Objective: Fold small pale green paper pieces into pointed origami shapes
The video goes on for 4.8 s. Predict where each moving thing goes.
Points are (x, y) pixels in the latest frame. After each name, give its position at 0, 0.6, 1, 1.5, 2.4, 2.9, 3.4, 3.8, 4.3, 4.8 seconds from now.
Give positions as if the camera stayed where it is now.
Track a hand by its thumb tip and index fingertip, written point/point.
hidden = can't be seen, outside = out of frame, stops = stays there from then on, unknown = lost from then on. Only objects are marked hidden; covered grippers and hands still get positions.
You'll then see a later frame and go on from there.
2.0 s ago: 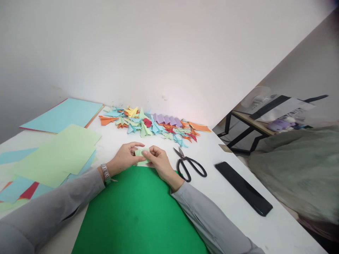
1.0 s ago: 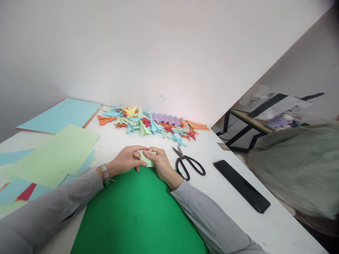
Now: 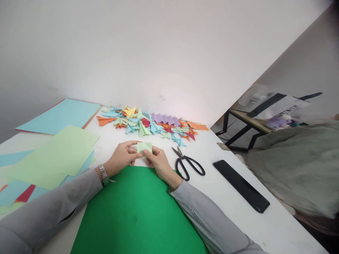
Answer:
left hand: (145, 155)/(143, 144) (145, 156)/(143, 144) (146, 156)/(144, 145) (146, 156)/(142, 146) (146, 159)/(145, 149) (145, 157)/(144, 148) (144, 158)/(141, 157) (142, 157)/(142, 154) (147, 155)/(137, 160) (142, 147)/(135, 157)
right hand: (143, 149)/(145, 156) (146, 147)/(147, 162) (145, 148)/(146, 164) (147, 147)/(147, 161) (142, 152)/(144, 158) (151, 144)/(147, 160) (146, 148)/(146, 155) stops

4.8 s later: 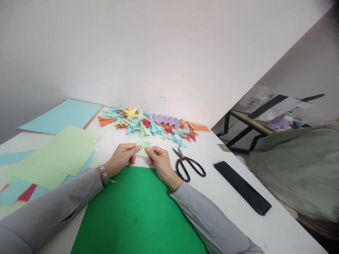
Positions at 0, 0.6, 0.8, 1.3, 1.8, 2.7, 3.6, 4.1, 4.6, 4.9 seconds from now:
small pale green folded paper: (143, 149) (146, 147) (144, 148) (145, 153) (142, 155) (142, 156) (141, 156) (142, 158) (141, 160) (141, 161)
left hand: (142, 147)/(136, 157) (143, 151)/(144, 155) (144, 153)/(145, 147) (142, 148)/(138, 149) (143, 150)/(139, 150) (141, 151)/(142, 149) stops
right hand: (146, 148)/(149, 156) (154, 143)/(146, 152) (153, 144)/(148, 152) (146, 150)/(148, 152) (144, 151)/(143, 149) (146, 152)/(146, 149) (145, 150)/(144, 152) (143, 151)/(144, 154) (143, 150)/(144, 158) (142, 151)/(143, 158)

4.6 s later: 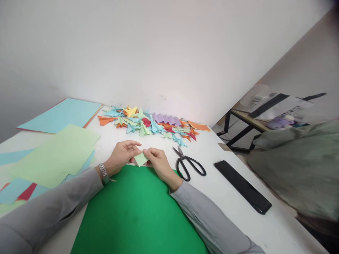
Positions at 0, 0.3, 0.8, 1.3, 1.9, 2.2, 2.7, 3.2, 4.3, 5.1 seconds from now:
small pale green folded paper: (141, 159) (141, 160) (140, 161) (143, 156) (141, 157) (144, 150) (146, 149) (146, 150) (142, 153) (142, 157)
left hand: (143, 151)/(141, 146) (144, 152)/(142, 147) (143, 154)/(142, 149) (145, 153)/(143, 149) (142, 147)/(140, 153) (139, 142)/(140, 150) (140, 146)/(143, 142) (140, 147)/(144, 144) (143, 150)/(140, 148) (145, 151)/(142, 156)
right hand: (143, 149)/(144, 157) (142, 151)/(143, 157) (142, 151)/(145, 160) (145, 148)/(146, 157) (144, 150)/(144, 156) (149, 145)/(148, 153) (149, 145)/(148, 153) (149, 145)/(148, 153) (142, 153)/(144, 154) (141, 154)/(144, 156)

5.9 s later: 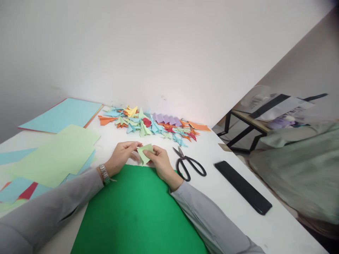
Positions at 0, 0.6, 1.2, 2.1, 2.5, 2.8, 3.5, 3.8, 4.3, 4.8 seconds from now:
left hand: (139, 142)/(142, 145) (144, 146)/(142, 155) (143, 146)/(142, 155) (142, 146)/(140, 155) (144, 151)/(143, 155) (145, 151)/(143, 156) (145, 154)/(141, 153) (144, 154)/(140, 155) (144, 154)/(144, 146) (143, 154)/(145, 153)

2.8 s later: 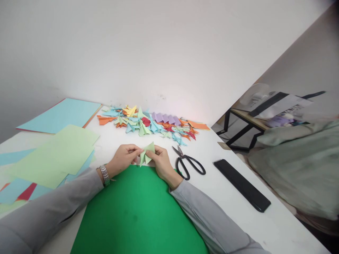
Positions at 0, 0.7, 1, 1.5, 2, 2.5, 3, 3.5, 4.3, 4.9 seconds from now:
left hand: (145, 151)/(142, 156) (145, 153)/(141, 153) (143, 153)/(140, 155) (143, 154)/(144, 146) (142, 154)/(145, 153) (143, 153)/(143, 152) (144, 155)/(144, 154) (148, 159)/(147, 156) (148, 161)/(145, 162) (141, 155)/(146, 153)
right hand: (144, 151)/(145, 152) (144, 151)/(143, 151) (143, 154)/(143, 151) (143, 152)/(143, 150) (144, 154)/(143, 150) (143, 156)/(143, 152) (139, 156)/(141, 154) (139, 160)/(139, 155) (139, 160)/(138, 155) (144, 154)/(144, 150)

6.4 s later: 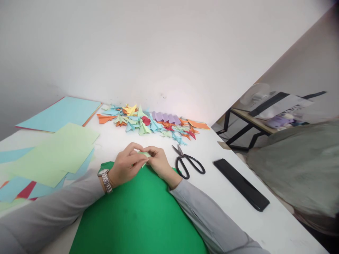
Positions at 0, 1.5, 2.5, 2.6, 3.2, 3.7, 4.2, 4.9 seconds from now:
small pale green folded paper: (146, 156) (142, 149) (140, 152) (141, 152) (143, 158) (145, 155) (145, 154) (142, 155)
left hand: (144, 158)/(147, 159) (144, 147)/(139, 150) (145, 150)/(138, 152) (144, 150)/(139, 153) (143, 153)/(142, 151) (141, 150)/(143, 149) (141, 150)/(141, 148) (145, 151)/(142, 147)
right hand: (142, 158)/(140, 153) (147, 147)/(144, 151) (143, 149)/(142, 153) (143, 150)/(142, 152) (143, 155)/(144, 154) (145, 154)/(145, 152) (146, 153)/(146, 152) (142, 151)/(144, 151)

